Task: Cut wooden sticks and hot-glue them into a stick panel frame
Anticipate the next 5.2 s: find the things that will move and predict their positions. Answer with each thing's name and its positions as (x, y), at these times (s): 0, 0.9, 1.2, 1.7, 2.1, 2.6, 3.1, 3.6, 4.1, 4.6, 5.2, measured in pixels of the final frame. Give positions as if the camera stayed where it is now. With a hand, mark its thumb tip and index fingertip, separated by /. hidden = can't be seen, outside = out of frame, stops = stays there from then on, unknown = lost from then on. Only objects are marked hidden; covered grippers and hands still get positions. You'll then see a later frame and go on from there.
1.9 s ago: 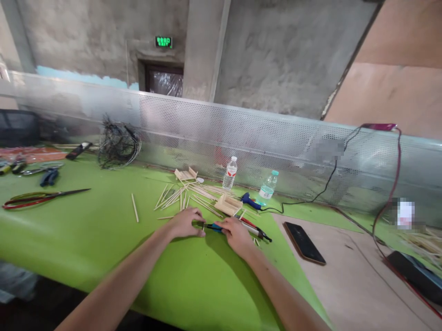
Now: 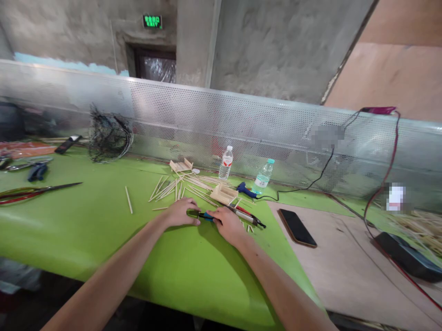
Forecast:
blue utility knife: (208, 217) (219, 213) (224, 212) (218, 217) (218, 213) (215, 218) (214, 220) (214, 222) (213, 221) (215, 219) (212, 221)
short wooden stick: (198, 216) (198, 215) (197, 213) (195, 210) (196, 211) (196, 211) (195, 210) stops
left hand: (202, 224)/(203, 213) (201, 224)/(202, 209) (200, 221)/(202, 208) (197, 216)/(198, 209) (197, 214)/(195, 215) (195, 214)/(193, 215) (193, 213)/(194, 215) stops
right hand: (217, 219)/(208, 212) (225, 215)/(215, 206) (229, 216)/(219, 208) (224, 220)/(215, 217) (223, 217)/(217, 207) (217, 220)/(211, 213) (220, 225)/(210, 213) (215, 227)/(206, 213) (215, 226)/(207, 213) (216, 224)/(209, 210) (213, 226)/(206, 213)

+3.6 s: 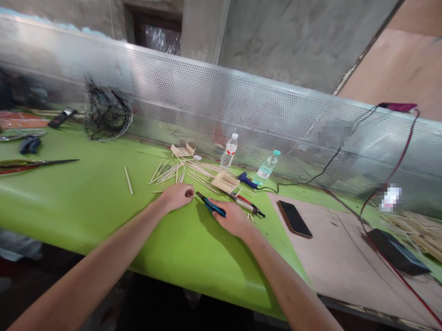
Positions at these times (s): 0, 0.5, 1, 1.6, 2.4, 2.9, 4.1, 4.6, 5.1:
blue utility knife: (214, 208) (214, 207) (216, 205) (213, 207) (218, 197) (216, 198) (210, 208) stops
short wooden stick: (195, 195) (194, 195) (195, 193) (193, 192) (196, 179) (196, 179) (192, 191) (191, 197) (191, 197)
left hand: (191, 198)/(193, 199) (192, 197)/(192, 198) (190, 197)/(191, 197) (191, 195)/(192, 198) (194, 181)/(195, 182) (195, 182)/(195, 183) (193, 190)/(193, 194) (190, 199)/(192, 199) (192, 199)/(192, 199)
right hand: (215, 212)/(207, 199) (216, 211)/(208, 198) (216, 209)/(210, 196) (213, 211)/(207, 198) (218, 202)/(215, 185) (216, 204)/(212, 186) (209, 212)/(204, 198) stops

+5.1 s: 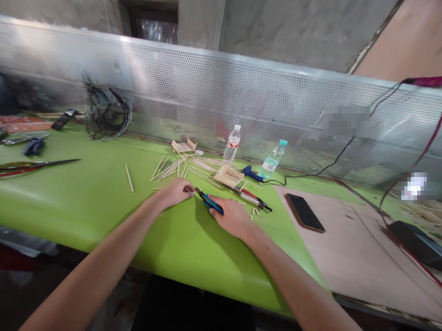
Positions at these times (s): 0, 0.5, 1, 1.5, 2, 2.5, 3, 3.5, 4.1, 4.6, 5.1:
short wooden stick: (193, 192) (194, 190) (195, 191) (195, 190) (195, 191) (197, 190) (193, 189) (192, 174) (195, 187) stops
left hand: (194, 194)/(195, 195) (192, 191)/(192, 195) (190, 191)/(192, 196) (190, 191)/(193, 197) (191, 193)/(194, 198) (192, 193)/(193, 199) (190, 187)/(192, 190) (194, 174)/(197, 174) (194, 190)/(198, 191) stops
right hand: (212, 209)/(206, 196) (210, 207)/(204, 195) (213, 208)/(206, 199) (210, 207)/(205, 200) (212, 206)/(206, 199) (217, 211)/(205, 201) (216, 211)/(206, 205) (216, 211)/(205, 198) stops

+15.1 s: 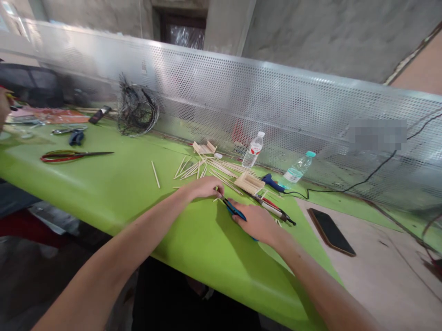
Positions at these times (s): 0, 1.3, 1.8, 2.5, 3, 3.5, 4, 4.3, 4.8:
left hand: (221, 196)/(223, 196) (220, 197)/(222, 196) (217, 194)/(219, 195) (222, 198)/(224, 196) (220, 199)/(214, 201) (224, 206)/(215, 201) stops
right hand: (235, 215)/(228, 200) (234, 215)/(227, 199) (231, 212)/(223, 197) (239, 217)/(230, 201) (238, 217)/(230, 202) (239, 216)/(230, 202) (239, 219)/(231, 202) (239, 224)/(232, 203) (236, 223)/(231, 207)

